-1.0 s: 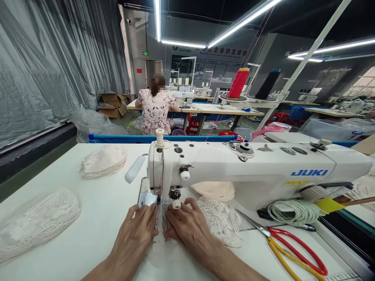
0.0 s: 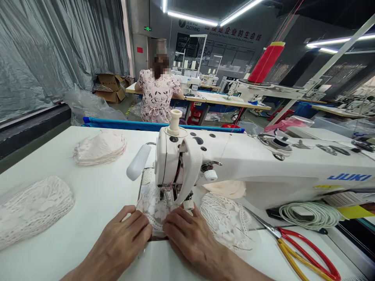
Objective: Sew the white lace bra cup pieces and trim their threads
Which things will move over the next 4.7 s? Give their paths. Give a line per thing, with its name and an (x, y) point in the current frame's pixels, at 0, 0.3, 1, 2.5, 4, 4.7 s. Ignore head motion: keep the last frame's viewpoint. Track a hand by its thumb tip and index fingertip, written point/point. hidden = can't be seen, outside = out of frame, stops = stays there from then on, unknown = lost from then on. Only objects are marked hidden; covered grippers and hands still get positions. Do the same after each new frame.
white lace bra cup piece: (154, 212) (151, 212) (152, 208) (153, 190) (148, 185) (112, 275)
left hand: (144, 223)/(152, 229) (140, 222)/(148, 227) (147, 226)/(155, 230) (158, 210)/(166, 202) (141, 206)/(152, 207) outside
right hand: (172, 227)/(168, 233) (166, 234)/(165, 238) (164, 239)/(165, 241) (163, 230)/(165, 206) (161, 231)/(165, 210) (162, 259)/(160, 263)

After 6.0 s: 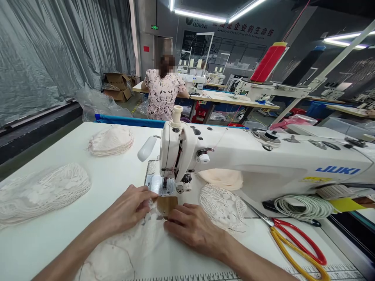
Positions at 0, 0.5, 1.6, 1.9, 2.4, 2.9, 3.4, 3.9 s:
white lace bra cup piece: (126, 248) (131, 235) (150, 193) (149, 190) (140, 180) (138, 178) (138, 176) (141, 178)
left hand: (148, 203)/(158, 199) (150, 193)/(159, 185) (151, 186)/(167, 186) (155, 183)/(168, 185) (156, 200)/(166, 206) (158, 199)/(168, 204) (153, 195)/(168, 189) (145, 192)/(154, 181)
right hand: (172, 222)/(170, 228) (170, 216)/(168, 220) (164, 220)/(165, 199) (163, 219)/(165, 198) (166, 225)/(168, 211) (166, 223)/(169, 213) (166, 221)/(167, 204) (166, 215)/(165, 202)

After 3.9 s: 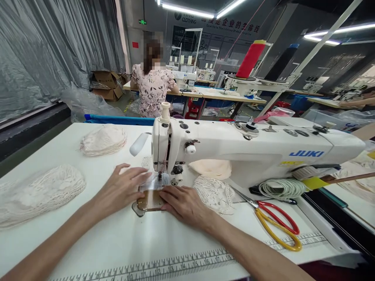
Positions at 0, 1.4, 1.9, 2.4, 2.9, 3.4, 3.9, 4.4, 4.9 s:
white lace bra cup piece: (136, 173) outside hidden hidden hidden hidden hidden hidden hidden
stack of white lace cup pieces: (214, 194) (214, 194) (212, 191) outside outside outside outside outside outside

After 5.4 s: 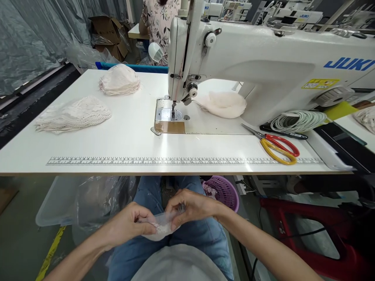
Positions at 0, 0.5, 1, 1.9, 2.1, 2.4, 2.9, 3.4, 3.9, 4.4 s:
stack of white lace cup pieces: (159, 226) (154, 227) (153, 231) (149, 228) (151, 227) (149, 218) (142, 205) (145, 218) (147, 221) (150, 221)
left hand: (159, 228)/(157, 234) (150, 226)/(147, 235) (145, 233)/(144, 241) (150, 226)/(147, 235) (151, 228)/(150, 235) (151, 216)/(140, 226) (135, 204)/(139, 208) (149, 214)/(143, 225) (148, 212)/(146, 225) (149, 227)/(145, 231)
right hand: (171, 234)/(166, 223) (166, 239)/(164, 225) (166, 238)/(163, 235) (164, 237)/(162, 231) (168, 233)/(165, 231) (163, 207)/(162, 206) (150, 210)/(145, 214) (156, 216)/(157, 215) (157, 214)/(158, 217) (158, 219)/(157, 218)

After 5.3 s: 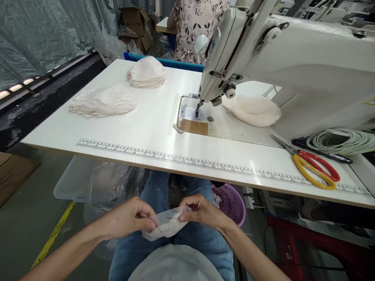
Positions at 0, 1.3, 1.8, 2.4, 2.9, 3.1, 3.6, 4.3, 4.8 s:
left hand: (158, 224)/(160, 231) (166, 228)/(150, 230) (168, 225)/(160, 233) (168, 225)/(160, 232) (168, 224)/(158, 232) (168, 225)/(154, 228) (164, 229)/(160, 237) (161, 231)/(162, 234) (167, 226)/(157, 232)
right hand: (179, 220)/(178, 218) (172, 230)/(173, 223) (172, 233)/(173, 224) (169, 231)/(172, 226) (170, 233)/(173, 224) (171, 227)/(173, 225) (176, 223)/(176, 222) (174, 226)/(174, 224) (169, 232)/(172, 226)

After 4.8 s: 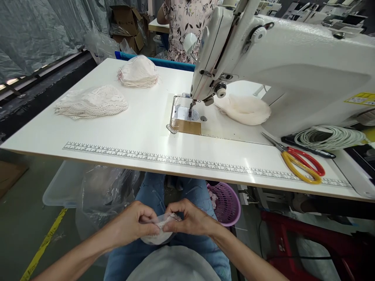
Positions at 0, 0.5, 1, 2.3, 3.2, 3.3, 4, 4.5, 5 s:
stack of white lace cup pieces: (159, 230) (161, 231) (158, 231) (157, 230) (154, 235) (153, 235) (153, 234) (155, 233) (152, 235)
left hand: (162, 229)/(152, 236) (154, 232)/(157, 238) (155, 227)/(159, 235) (147, 235)/(157, 236) (156, 233)/(147, 243) (153, 234)/(148, 243) (154, 232)/(138, 241) (153, 234)/(147, 243) (152, 233)/(138, 241)
right hand: (164, 235)/(167, 228) (169, 229)/(169, 228) (164, 231)/(163, 228) (164, 229)/(165, 227) (160, 239)/(161, 233) (161, 240)/(162, 233) (155, 235)/(160, 231) (162, 246)/(166, 223) (157, 234)/(163, 229)

